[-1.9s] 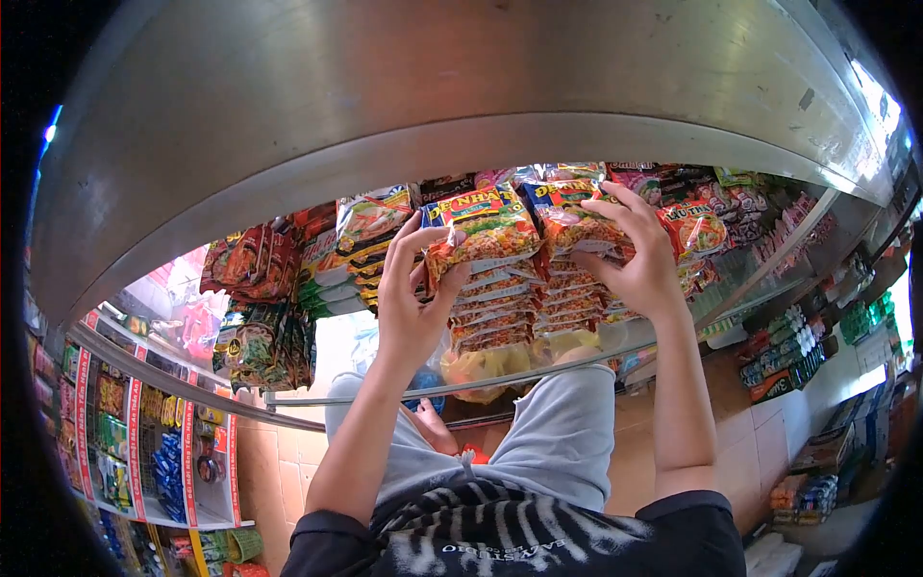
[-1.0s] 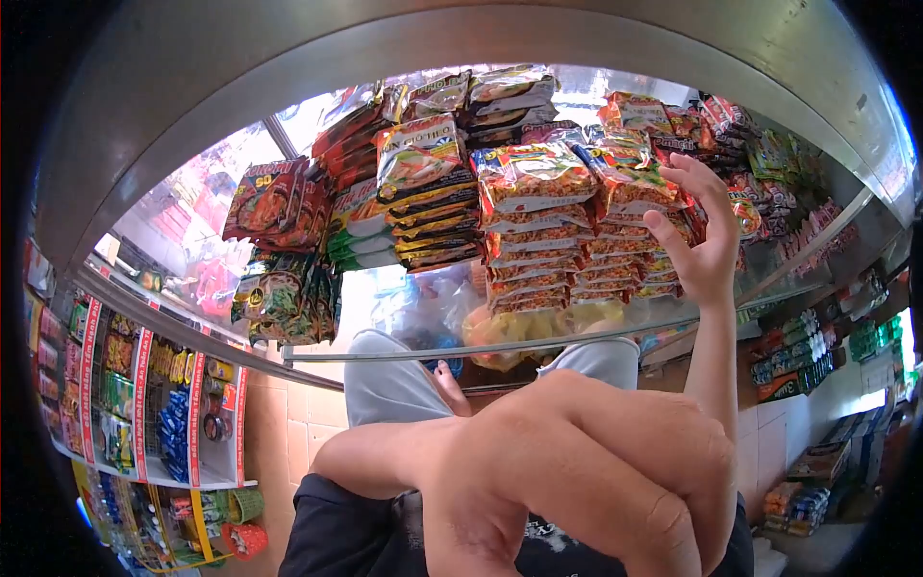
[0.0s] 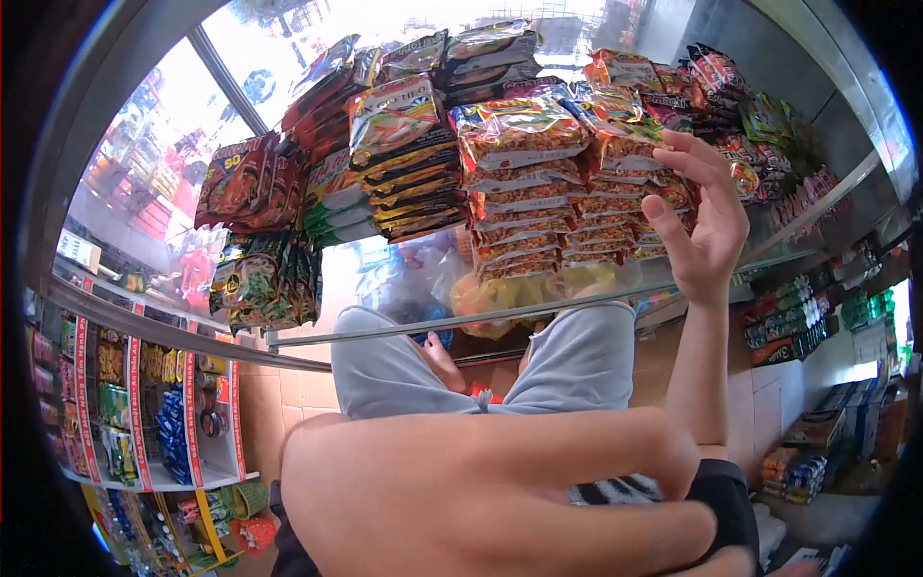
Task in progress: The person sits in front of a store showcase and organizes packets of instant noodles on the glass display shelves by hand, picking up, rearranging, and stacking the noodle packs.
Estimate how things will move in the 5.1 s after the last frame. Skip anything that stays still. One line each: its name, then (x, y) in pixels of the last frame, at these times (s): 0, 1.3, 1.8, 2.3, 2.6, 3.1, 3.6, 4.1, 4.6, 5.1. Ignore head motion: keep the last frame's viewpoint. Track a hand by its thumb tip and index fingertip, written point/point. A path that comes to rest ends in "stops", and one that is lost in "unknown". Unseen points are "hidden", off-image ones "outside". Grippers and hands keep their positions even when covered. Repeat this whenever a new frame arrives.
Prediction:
small stack of De Nhat noodle packets: (519, 138) (519, 138) (500, 152) (417, 160) (376, 251) (424, 265) (433, 259) (433, 259) hidden hidden
red and blue De Nhat noodle packet: hidden hidden hidden hidden (506, 170) (506, 170) (506, 170) (470, 206) (423, 250) (429, 248)
left hand: outside (452, 172)/(456, 142) (444, 195)/(442, 157) (380, 290)/(331, 199) (355, 311)/(334, 270) (427, 309)/(399, 272) (441, 299)/(434, 248) (443, 298)/(409, 240) (375, 281)/(368, 254) (426, 287)/(390, 238)
right hand: (643, 196)/(662, 154) (543, 238)/(587, 166) (503, 211)/(553, 131) (429, 290)/(494, 153) (401, 343)/(416, 247) (432, 334)/(442, 264) (515, 231)/(502, 197) (495, 235)/(480, 220) (430, 288)/(413, 269) (572, 192)/(562, 162)

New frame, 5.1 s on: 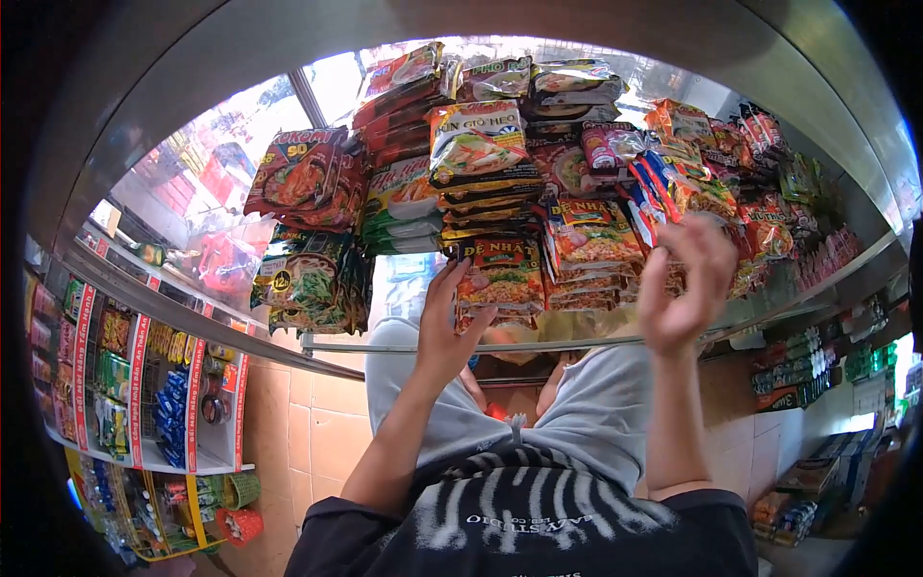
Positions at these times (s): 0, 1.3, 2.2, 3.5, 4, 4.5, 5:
red and blue De Nhat noodle packet: (688, 189) (497, 249) (504, 263) hidden hidden hidden hidden
red and blue De Nhat noodle packet: hidden (679, 204) (672, 202) (502, 256) (492, 248) stops
red and blue De Nhat noodle packet: hidden hidden hidden (671, 217) (668, 220) (580, 254) (391, 312)
left hand: (489, 312)/(461, 259) (481, 318)/(435, 259) (496, 298)/(483, 251) (505, 293)/(472, 248) (525, 303)/(432, 234) (515, 313)/(460, 257) (381, 366)/(387, 330)
right hand: (664, 248)/(665, 223) (489, 299)/(477, 270) (689, 228)/(690, 207) (687, 254)/(691, 222) (692, 247)/(690, 234) (606, 288)/(616, 279) (425, 359)/(406, 349)

